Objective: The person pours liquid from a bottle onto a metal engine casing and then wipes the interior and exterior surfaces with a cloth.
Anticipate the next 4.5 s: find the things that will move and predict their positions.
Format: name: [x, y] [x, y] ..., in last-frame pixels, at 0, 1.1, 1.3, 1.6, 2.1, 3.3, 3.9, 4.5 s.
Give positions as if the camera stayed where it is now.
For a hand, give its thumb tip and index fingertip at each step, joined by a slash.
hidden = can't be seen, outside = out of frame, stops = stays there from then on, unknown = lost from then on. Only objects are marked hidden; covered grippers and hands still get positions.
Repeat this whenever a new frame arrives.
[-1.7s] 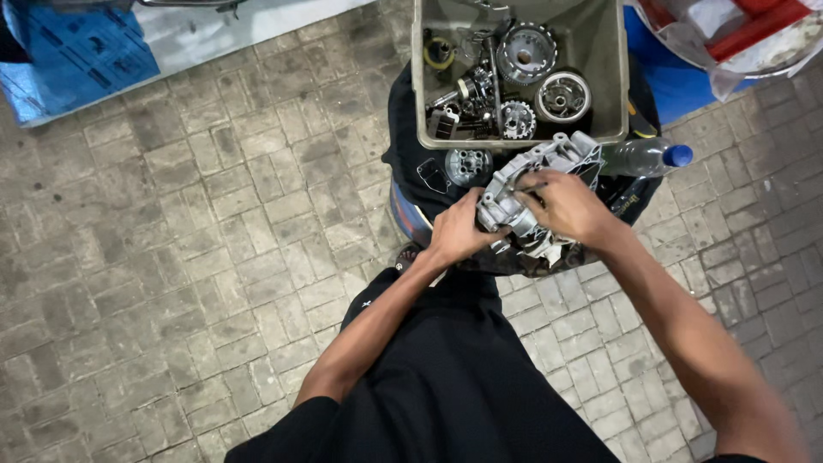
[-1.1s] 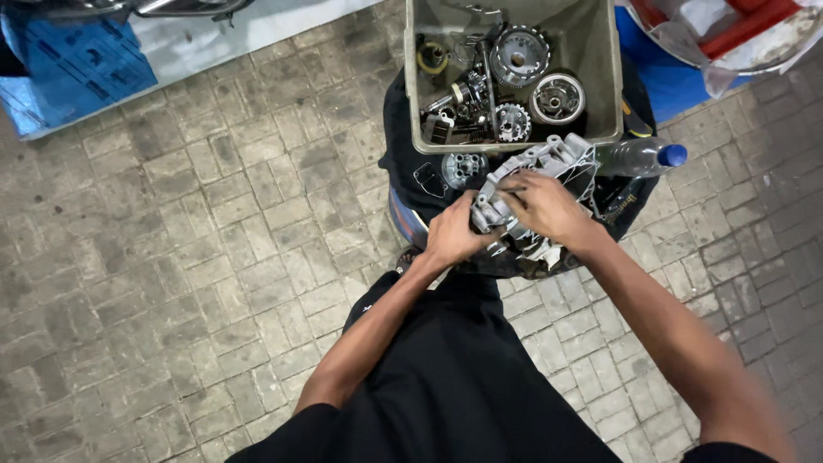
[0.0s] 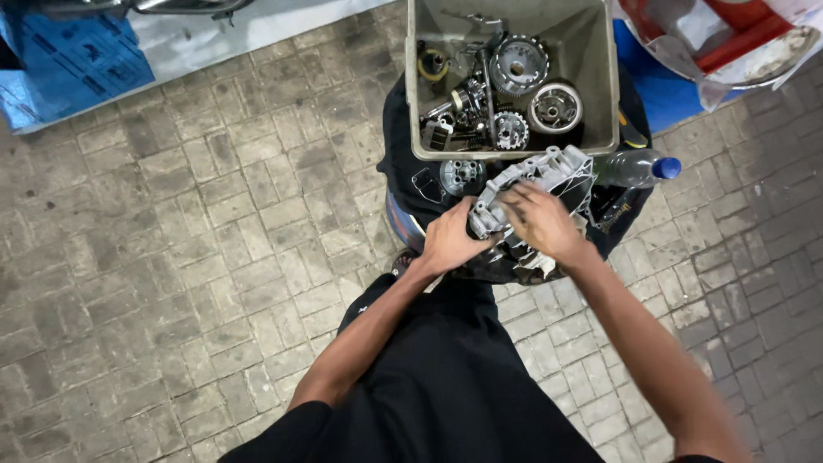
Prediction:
thin metal scraper tool: [517, 202] [520, 196] [527, 191] [538, 192] [592, 231] [583, 241] hidden hidden
right hand: [497, 211]/[496, 204] [498, 208]/[498, 201] [503, 203]/[504, 200] [503, 196]/[503, 199] [565, 227]/[556, 241] [578, 254]/[596, 241] [560, 248]/[574, 230] [576, 244]/[579, 231]

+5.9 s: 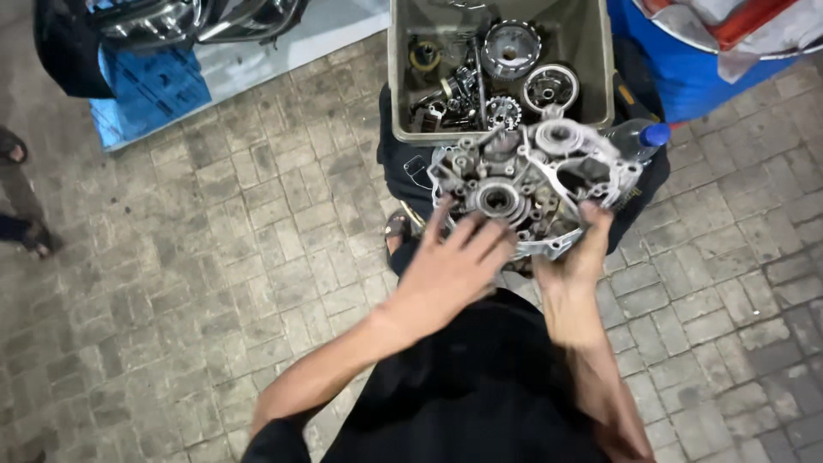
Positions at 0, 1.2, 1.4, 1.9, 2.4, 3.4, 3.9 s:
silver metal engine casing: [530, 188] [536, 125] [538, 129] [545, 204] [543, 215] [514, 186] [521, 183]
clear plastic bottle with blue cap: [633, 139] [633, 139] [633, 139] [633, 139] [633, 139] [630, 140] [644, 184]
left hand: [488, 287]/[513, 239] [556, 169]/[545, 81] [448, 107]/[427, 58] [539, 297]/[504, 240] [490, 188]/[489, 204] [442, 172]/[453, 187] [449, 172]/[454, 193]
right hand: [585, 192]/[574, 179] [563, 171]/[568, 145] [573, 173]/[592, 130] [570, 173]/[565, 192] [559, 160]/[543, 189] [599, 155]/[642, 133] [629, 219]/[627, 154]

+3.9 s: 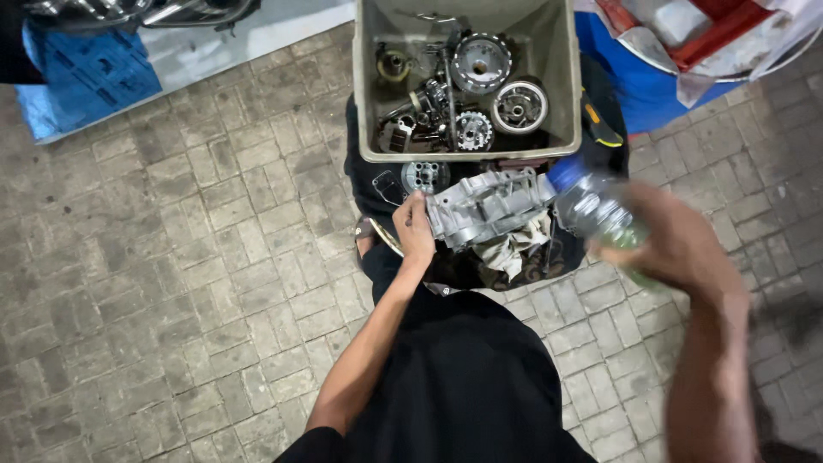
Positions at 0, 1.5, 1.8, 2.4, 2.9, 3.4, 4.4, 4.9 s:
clear plastic bottle with blue cap: [607, 221] [628, 224] [650, 225] [665, 224] [586, 226] [649, 197] [607, 132] [606, 134]
right hand: [593, 252]/[591, 188] [587, 238]/[602, 200] [602, 248]/[627, 201] [625, 246]/[644, 199] [563, 254]/[584, 206] [622, 201]/[679, 175] [580, 146]/[630, 117] [566, 187]/[580, 161]

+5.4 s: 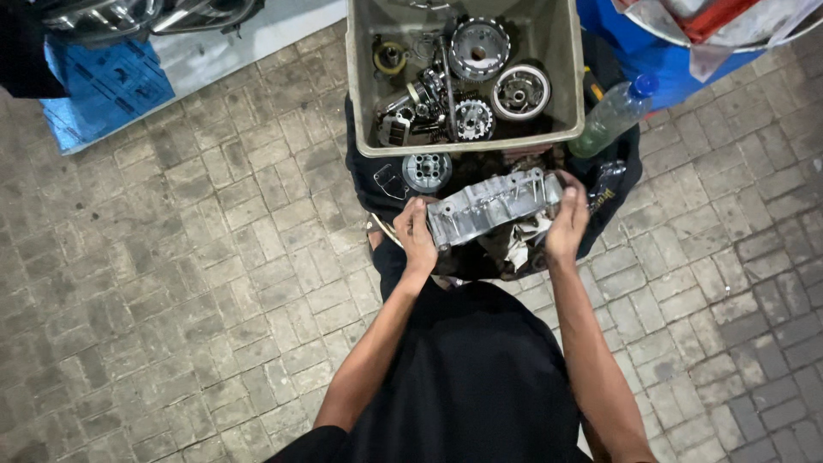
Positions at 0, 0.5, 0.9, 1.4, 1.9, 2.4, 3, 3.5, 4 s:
stained white cloth: [521, 247] [524, 247] [517, 250] [472, 248] [448, 242] [444, 257] [439, 274] [438, 276] [446, 277]
right hand: [573, 188]/[560, 171] [523, 268]/[521, 260] [542, 239]/[536, 243] [466, 230]/[462, 220] [455, 239]/[444, 227] [446, 267]/[450, 216] [448, 274]/[449, 226] [439, 278]/[448, 225] [448, 283]/[447, 219]

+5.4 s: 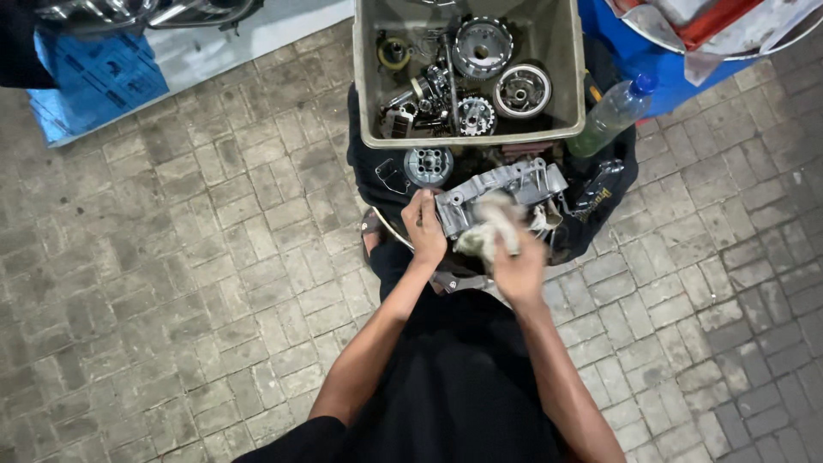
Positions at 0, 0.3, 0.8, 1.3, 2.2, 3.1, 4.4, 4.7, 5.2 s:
stained white cloth: [489, 231] [474, 231] [472, 230] [479, 230] [464, 222] [464, 226] [475, 252] [522, 245] [485, 216]
right hand: [482, 230]/[492, 221] [470, 234]/[463, 206] [470, 229]/[470, 209] [482, 231]/[478, 208] [459, 245]/[479, 190] [455, 247]/[472, 192] [503, 212]/[477, 204] [562, 222]/[539, 217] [475, 226]/[479, 234]

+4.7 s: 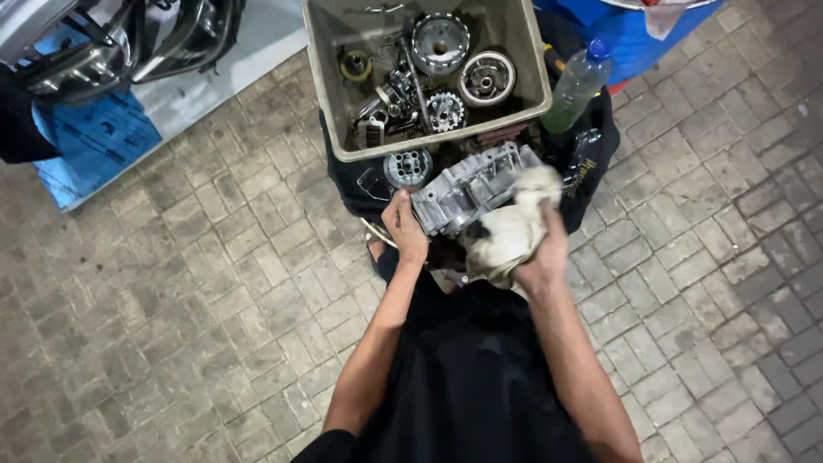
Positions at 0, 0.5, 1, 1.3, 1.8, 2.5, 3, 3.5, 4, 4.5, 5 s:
stained white cloth: [509, 231] [468, 209] [478, 209] [476, 225] [462, 229] [467, 238] [472, 219] [477, 213] [490, 226] [511, 262] [495, 267]
left hand: [402, 194]/[417, 207] [401, 193]/[418, 205] [404, 192]/[425, 198] [406, 190]/[426, 198] [406, 190]/[424, 197] [402, 191]/[423, 198] [405, 193]/[426, 196] [403, 188]/[414, 186] [402, 194]/[417, 206] [407, 189]/[425, 194] [402, 188]/[421, 194]
right hand: [543, 203]/[522, 201] [459, 221]/[465, 228] [471, 233]/[472, 211] [474, 239]/[473, 216] [468, 251]/[465, 214] [465, 253]/[477, 217] [472, 238]/[474, 209] [480, 237]/[477, 211] [502, 236]/[485, 208] [566, 225]/[508, 221] [527, 256]/[534, 255]

